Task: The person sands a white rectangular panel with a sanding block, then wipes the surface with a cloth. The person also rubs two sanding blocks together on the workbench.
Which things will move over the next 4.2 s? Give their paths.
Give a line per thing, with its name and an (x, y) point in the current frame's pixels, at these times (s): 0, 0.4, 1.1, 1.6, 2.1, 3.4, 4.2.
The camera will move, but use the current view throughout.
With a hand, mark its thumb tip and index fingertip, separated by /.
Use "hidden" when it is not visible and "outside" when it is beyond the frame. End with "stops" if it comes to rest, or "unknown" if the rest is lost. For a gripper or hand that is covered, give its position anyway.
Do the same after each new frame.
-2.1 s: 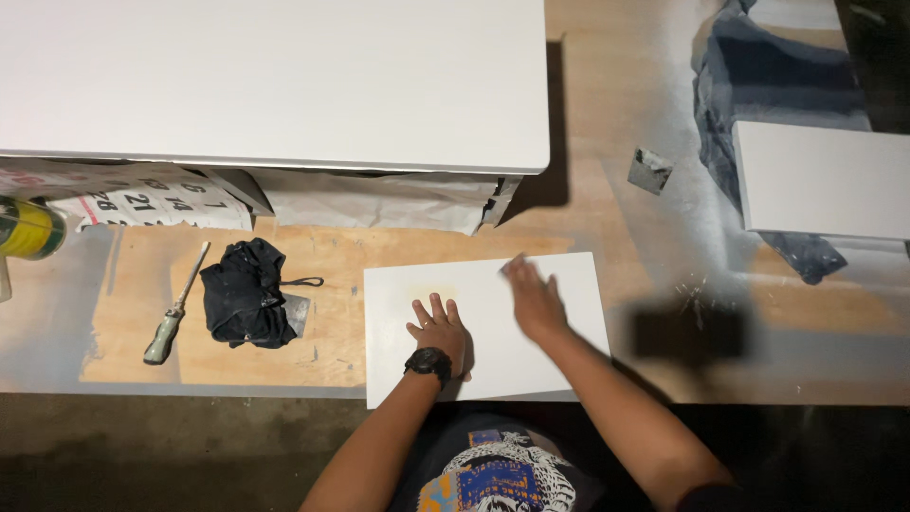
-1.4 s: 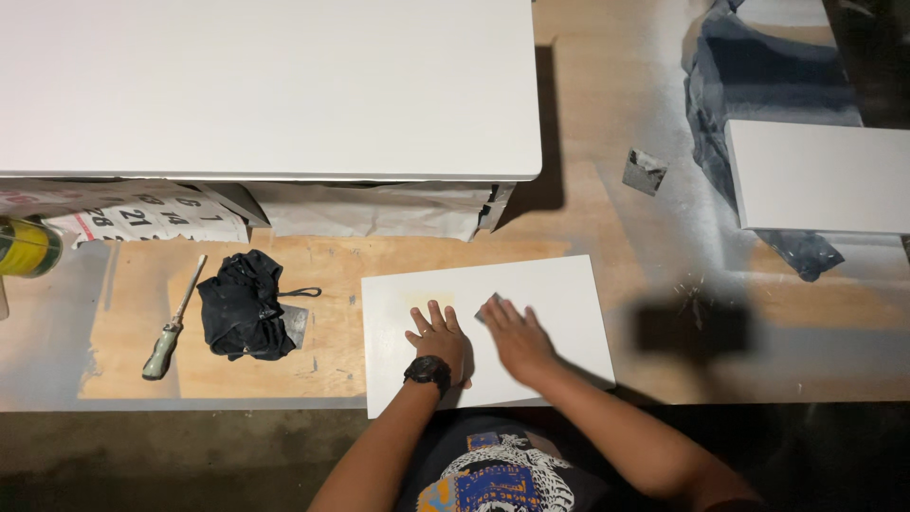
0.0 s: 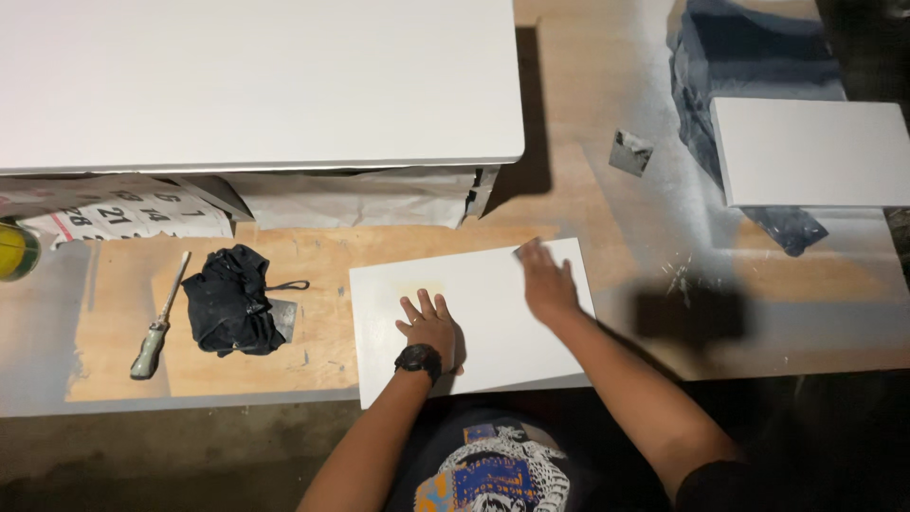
folded worn gray sandpaper: (529, 253) (527, 264) (484, 310) (516, 282) (516, 261) (564, 252) (554, 263)
right hand: (536, 271)/(525, 247) (529, 285)/(519, 263) (496, 338)/(476, 315) (522, 300)/(510, 280) (525, 280)/(510, 257) (564, 271)/(560, 246) (555, 283)/(550, 259)

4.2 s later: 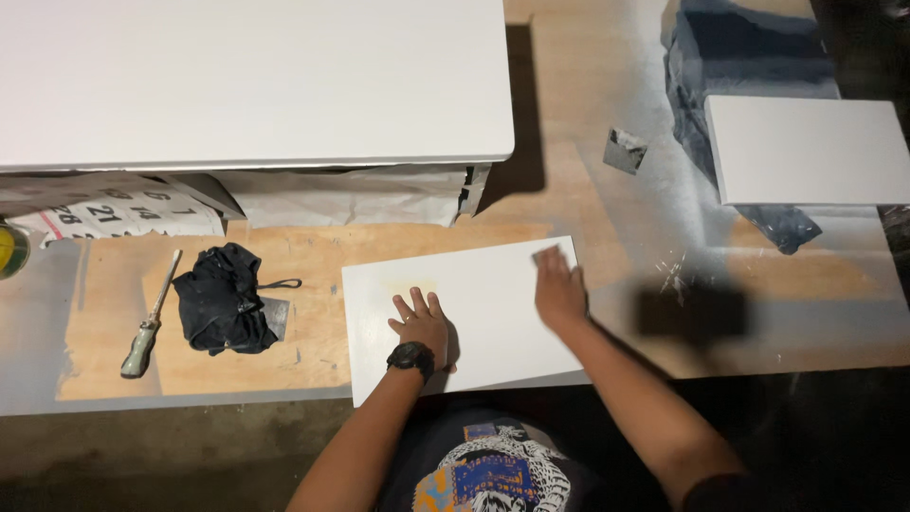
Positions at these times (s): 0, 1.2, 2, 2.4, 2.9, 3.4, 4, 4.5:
folded worn gray sandpaper: (547, 259) (479, 285) (508, 285) (534, 288) (521, 303) (521, 280) (529, 244) (534, 266)
right hand: (548, 279)/(543, 255) (486, 308)/(472, 285) (511, 306)/(502, 282) (536, 309)/(529, 287) (527, 327)/(515, 303) (526, 300)/(518, 279) (530, 266)/(525, 238) (535, 290)/(530, 267)

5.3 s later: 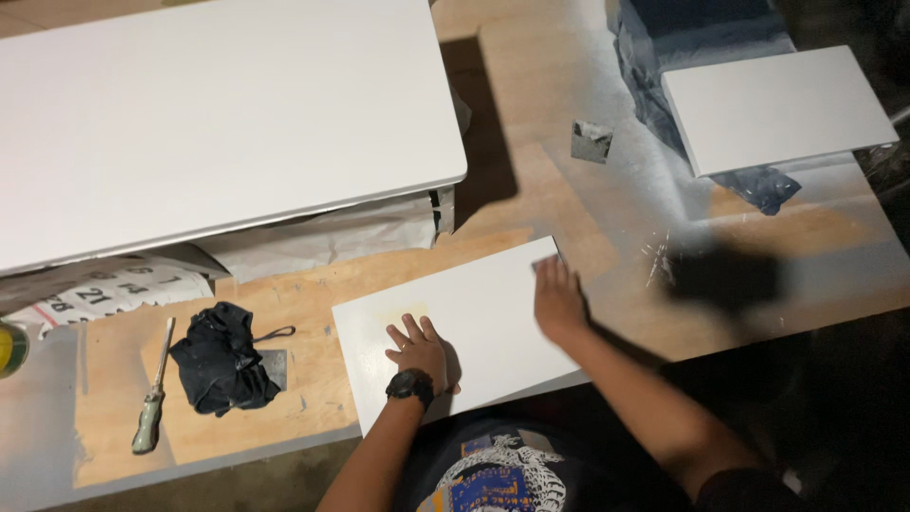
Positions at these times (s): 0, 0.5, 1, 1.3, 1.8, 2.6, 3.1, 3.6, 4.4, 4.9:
folded worn gray sandpaper: (547, 267) (550, 289) (546, 284) (547, 246) (544, 242) (522, 305) (509, 299) (502, 304) (542, 262) (613, 237)
left hand: (440, 391)/(423, 319) (435, 389)/(422, 319) (443, 391)/(423, 319) (438, 389)/(422, 318) (458, 392)/(418, 316) (460, 392)/(421, 317) (437, 391)/(424, 319) (456, 393)/(419, 318) (456, 368)/(453, 332) (413, 380)/(401, 343)
right hand: (547, 291)/(543, 265) (551, 315)/(546, 287) (546, 312)/(541, 284) (543, 264)/(543, 239) (541, 263)/(540, 236) (533, 337)/(515, 304) (520, 329)/(504, 302) (511, 336)/(494, 305) (539, 287)/(537, 258) (611, 265)/(613, 226)

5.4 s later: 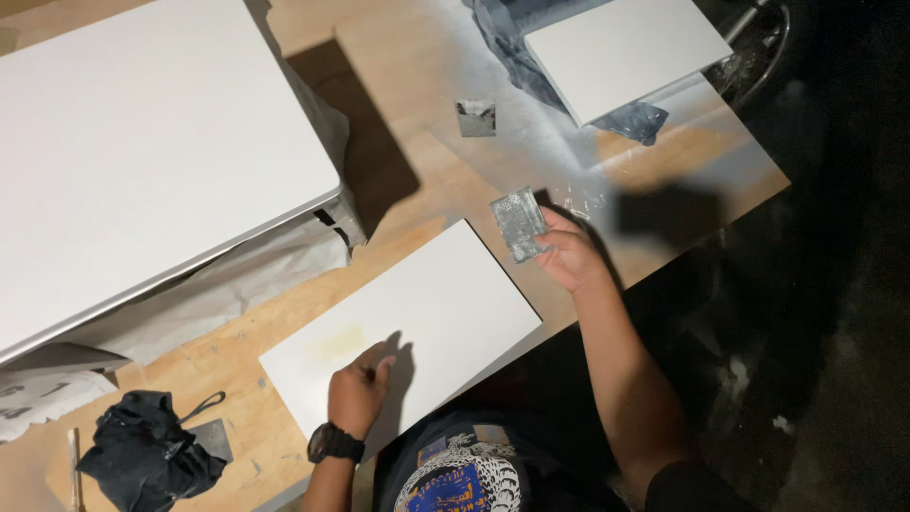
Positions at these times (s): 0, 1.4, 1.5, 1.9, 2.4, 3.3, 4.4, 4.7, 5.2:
folded worn gray sandpaper: (520, 225) outside outside outside outside (344, 485) (381, 428) (374, 441) (360, 476)
black cloth: (148, 451) (148, 451) (148, 451) (152, 453) (276, 384) (380, 292) (597, 240) (601, 248) (601, 248)
left hand: (389, 361)/(361, 395) outside outside outside (270, 476)/(277, 456) (341, 451)/(317, 427) (384, 406)/(359, 382) (377, 432)/(347, 411) (358, 462)/(325, 449)
right hand: (535, 240)/(519, 209) outside outside (148, 507)/(107, 468) (281, 393)/(248, 380) (377, 329)/(358, 303) (570, 255)/(589, 224) (448, 272)/(470, 243) (335, 368)/(340, 326)

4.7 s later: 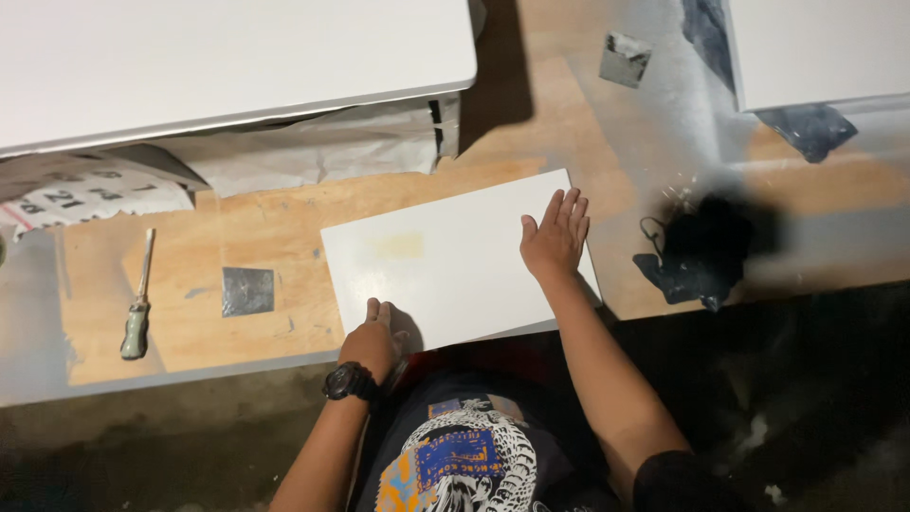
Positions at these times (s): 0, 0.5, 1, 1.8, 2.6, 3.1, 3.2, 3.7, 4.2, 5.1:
folded worn gray sandpaper: (398, 346) (375, 370) (358, 388) (348, 371) (387, 359) (400, 347) (402, 355) (371, 330) (301, 362) (239, 342)
gray sandpaper square: (247, 290) (247, 290) (247, 290) (247, 290) (247, 290) (247, 290) (247, 290) (247, 290) (247, 290) (230, 306)
left hand: (404, 339)/(383, 309) (378, 357)/(352, 333) (356, 367)/(337, 352) (329, 329)/(330, 327) (379, 322)/(364, 302) (404, 318)/(386, 298) (404, 313)/(389, 299) (330, 293)/(342, 292) (272, 342)/(258, 341) (242, 356)/(250, 351)
right hand: (527, 216)/(561, 195) (386, 266)/(403, 229) (347, 333)/(332, 300) (485, 282)/(507, 244) (439, 303)/(434, 268) (569, 272)/(589, 246) (497, 299)/(504, 264) (449, 256)/(447, 244) (302, 346)/(290, 333) (266, 297)/(232, 276)

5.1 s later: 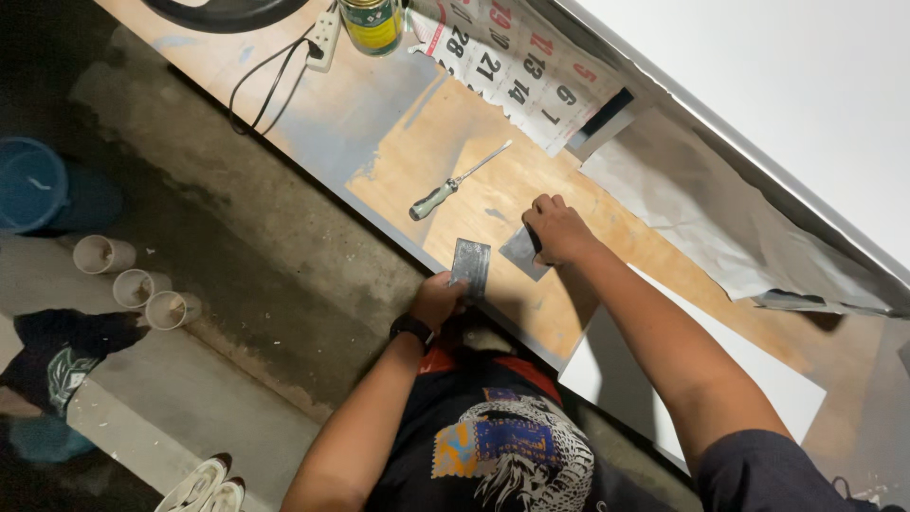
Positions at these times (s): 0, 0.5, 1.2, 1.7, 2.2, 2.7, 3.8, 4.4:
gray sandpaper square: (526, 252) (524, 253) (488, 292) (491, 292) (493, 284) (489, 278) (491, 275) (485, 266)
left hand: (468, 281)/(467, 279) (477, 293)/(475, 272) (477, 295)/(475, 304) (477, 299)/(473, 307) (480, 296)/(472, 305) (483, 296)/(474, 300) (477, 301)/(474, 305) (475, 299)/(473, 311)
right hand: (539, 264)/(531, 225) (546, 274)/(523, 231) (489, 296)/(479, 283) (490, 297)/(481, 278) (485, 287)/(486, 276) (487, 281)/(488, 274) (477, 278)/(480, 268) (473, 274)/(477, 264)

